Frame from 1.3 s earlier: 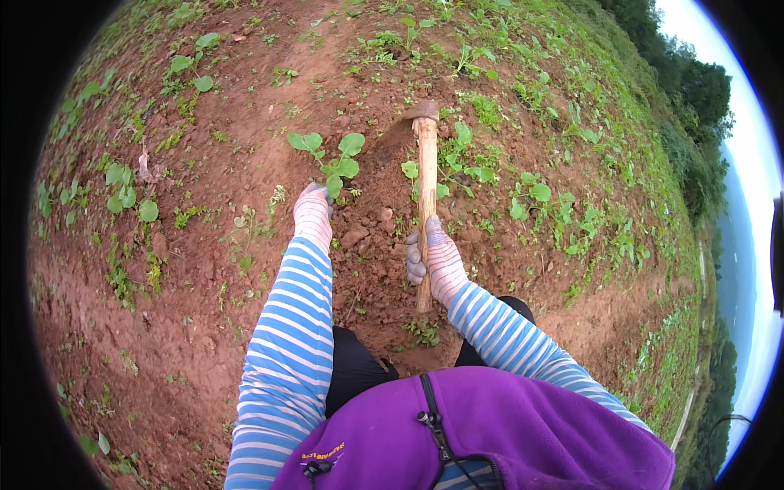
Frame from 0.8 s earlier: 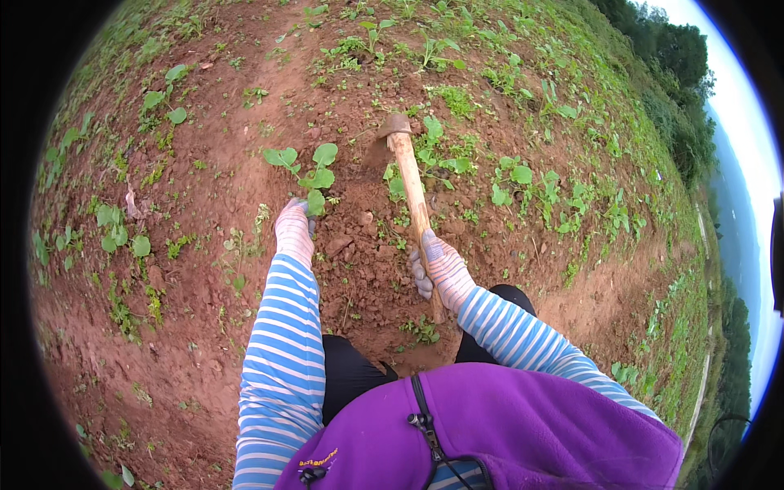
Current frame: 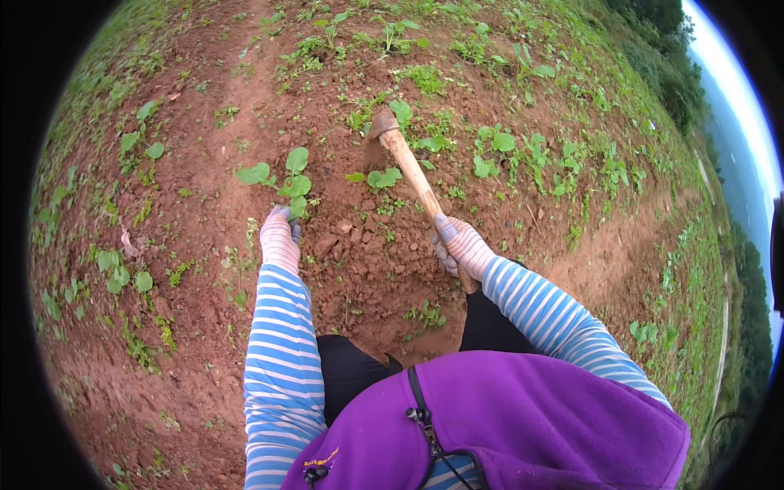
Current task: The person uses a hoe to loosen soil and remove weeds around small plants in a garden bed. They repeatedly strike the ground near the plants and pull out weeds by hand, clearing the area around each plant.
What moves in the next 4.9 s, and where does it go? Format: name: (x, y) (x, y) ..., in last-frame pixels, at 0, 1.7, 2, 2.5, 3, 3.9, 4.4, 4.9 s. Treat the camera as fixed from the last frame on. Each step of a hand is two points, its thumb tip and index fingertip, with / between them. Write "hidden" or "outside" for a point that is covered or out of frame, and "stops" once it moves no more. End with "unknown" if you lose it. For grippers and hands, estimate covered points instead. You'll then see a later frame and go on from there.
short wooden-handled hoe: (420, 184) (428, 173) (467, 184) (471, 184) (476, 183) (520, 186) (516, 179) (516, 174)
left hand: (284, 207)/(281, 202) (285, 207)/(278, 202) (283, 207)/(277, 203) (333, 196)/(329, 186) (342, 191)/(341, 181) (347, 190)/(346, 177) stops
right hand: (438, 209)/(437, 237) (450, 195)/(448, 223) (483, 205)/(477, 234) (489, 209)/(483, 236) (492, 218)/(480, 246) (529, 199)/(508, 219) (524, 196)/(502, 218) (524, 191)/(504, 214)

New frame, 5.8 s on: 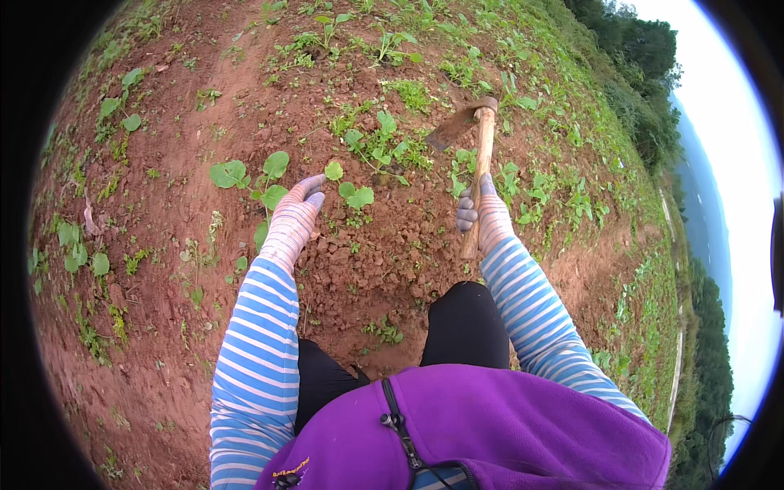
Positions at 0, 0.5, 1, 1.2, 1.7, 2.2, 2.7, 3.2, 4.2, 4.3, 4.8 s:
short wooden-handled hoe: (481, 168) (462, 175) (428, 151) (441, 169) (436, 170) (451, 155) (435, 137) (428, 150) (407, 153) (406, 154) (414, 156)
left hand: (321, 197)/(323, 177) (317, 201)/(319, 182) (315, 203)/(318, 183) (315, 201)/(318, 182) (318, 201)/(322, 183) (317, 201)/(321, 182) (309, 204)/(312, 183) (300, 208)/(304, 187) stops
right hand: (489, 173)/(468, 192) (464, 190)/(451, 214) (430, 163)/(426, 183) (449, 195)/(446, 217) (443, 188)/(435, 214) (459, 183)/(448, 207) (442, 152)/(421, 174) (443, 175)/(436, 201) (415, 157)/(391, 180) (414, 162)/(390, 183) (423, 160)/(402, 179)

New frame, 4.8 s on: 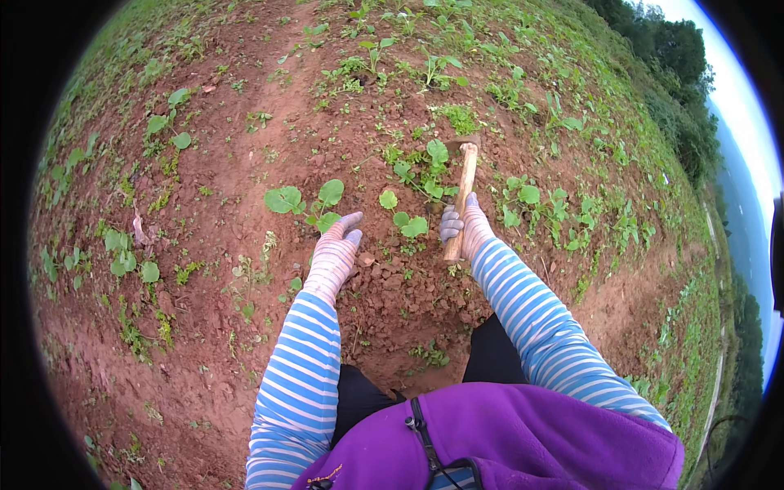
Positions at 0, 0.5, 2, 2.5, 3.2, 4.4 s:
short wooden-handled hoe: (466, 186) (482, 176) (475, 186) (469, 238) (443, 222) (499, 198)
left hand: (357, 233)/(360, 214) (356, 235)/(358, 214) (361, 231)/(363, 211) (381, 245)/(380, 231) (370, 246)/(368, 234) (374, 251)/(373, 236)
right hand: (475, 190)/(454, 209) (496, 179)/(474, 197) (492, 197)/(471, 228) (510, 284)/(513, 304) (483, 258)/(486, 280) (515, 226)/(494, 251)

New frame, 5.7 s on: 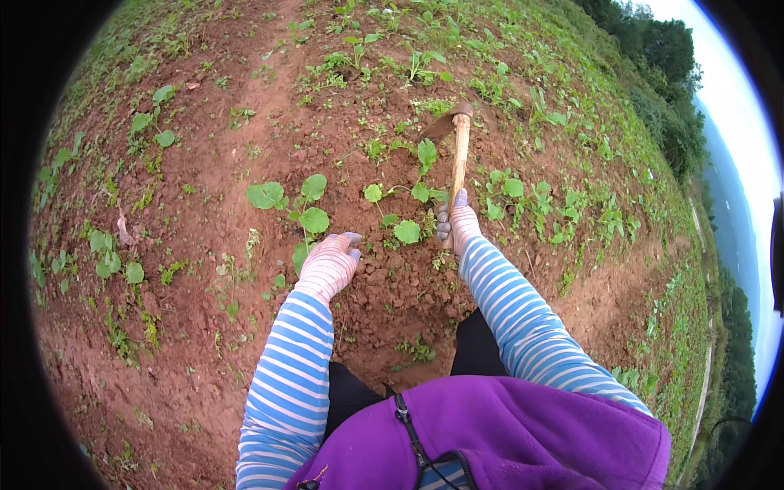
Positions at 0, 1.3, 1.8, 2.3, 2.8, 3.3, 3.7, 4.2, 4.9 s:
short wooden-handled hoe: (459, 169) (477, 185) (500, 222) (495, 204) (419, 163) (459, 169) (440, 191) (420, 191) (424, 197)
right hand: (463, 188)/(444, 210) (491, 207)/(473, 229) (512, 240)/(493, 256) (510, 227)/(489, 250) (427, 177)/(404, 199) (472, 180)/(450, 195) (451, 208)/(429, 224) (435, 202)/(412, 217) (435, 207)/(413, 229)

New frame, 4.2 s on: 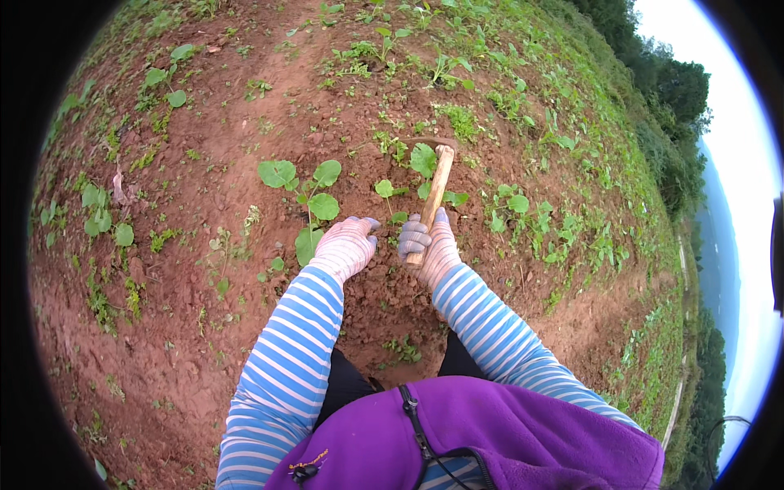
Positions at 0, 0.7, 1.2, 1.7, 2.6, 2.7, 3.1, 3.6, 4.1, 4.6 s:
short wooden-handled hoe: (435, 194) (440, 200) (440, 206) (447, 203) (407, 150) (399, 155) (413, 203) (406, 186) (439, 231) (399, 212)
left hand: (373, 240)/(375, 226) (367, 240)/(369, 226) (367, 243)/(369, 230) (364, 246)/(367, 231) (347, 232)/(338, 212) (346, 232)/(335, 209) (329, 214)/(304, 189) (323, 214)/(304, 189) (313, 217)/(299, 192) (311, 221)/(299, 198)
right hand: (446, 206)/(423, 218) (448, 212)/(425, 230) (454, 225)/(430, 247) (461, 237)/(438, 263) (423, 180)/(403, 209) (417, 184)/(398, 213) (431, 242)/(408, 271) (422, 213)/(398, 240) (469, 272)/(451, 304) (424, 255)/(405, 285)

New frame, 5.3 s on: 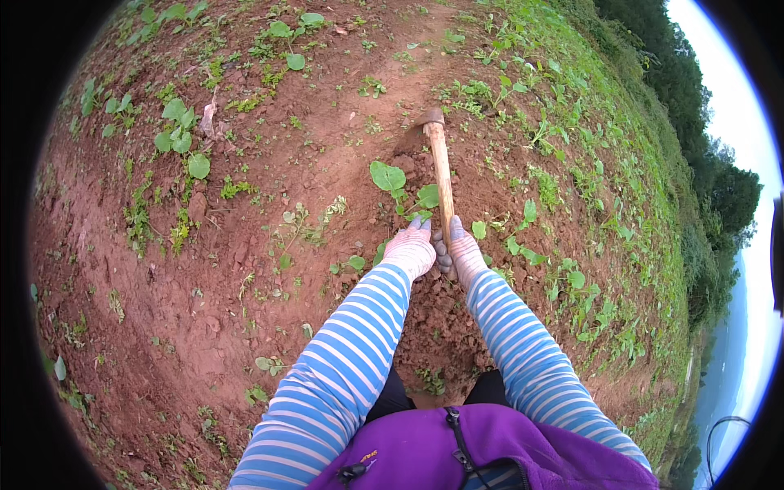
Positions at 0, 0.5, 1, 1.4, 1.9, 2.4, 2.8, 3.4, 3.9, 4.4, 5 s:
short wooden-handled hoe: (443, 181) (447, 179) (453, 200) (472, 189) (477, 196) (464, 203) (489, 225) (501, 269) (579, 311) (586, 325) (559, 335)
left hand: (429, 245)/(423, 219) (432, 245)/(432, 223) (431, 256)/(427, 220) (428, 250)/(426, 221) (415, 252)/(406, 227) (422, 264)/(417, 237) (415, 278)/(411, 260) (408, 245)/(402, 212) (422, 250)/(430, 214) (487, 359)/(517, 334) (482, 370)/(502, 345)
right hand: (455, 216)/(438, 238) (468, 209)/(448, 234) (489, 223)/(478, 252) (505, 224)/(486, 249) (490, 250)/(485, 266) (474, 263)/(483, 269) (496, 289)/(499, 293) (495, 322)/(490, 334) (565, 360)/(549, 371) (587, 370)/(579, 382) (585, 360)/(595, 364)

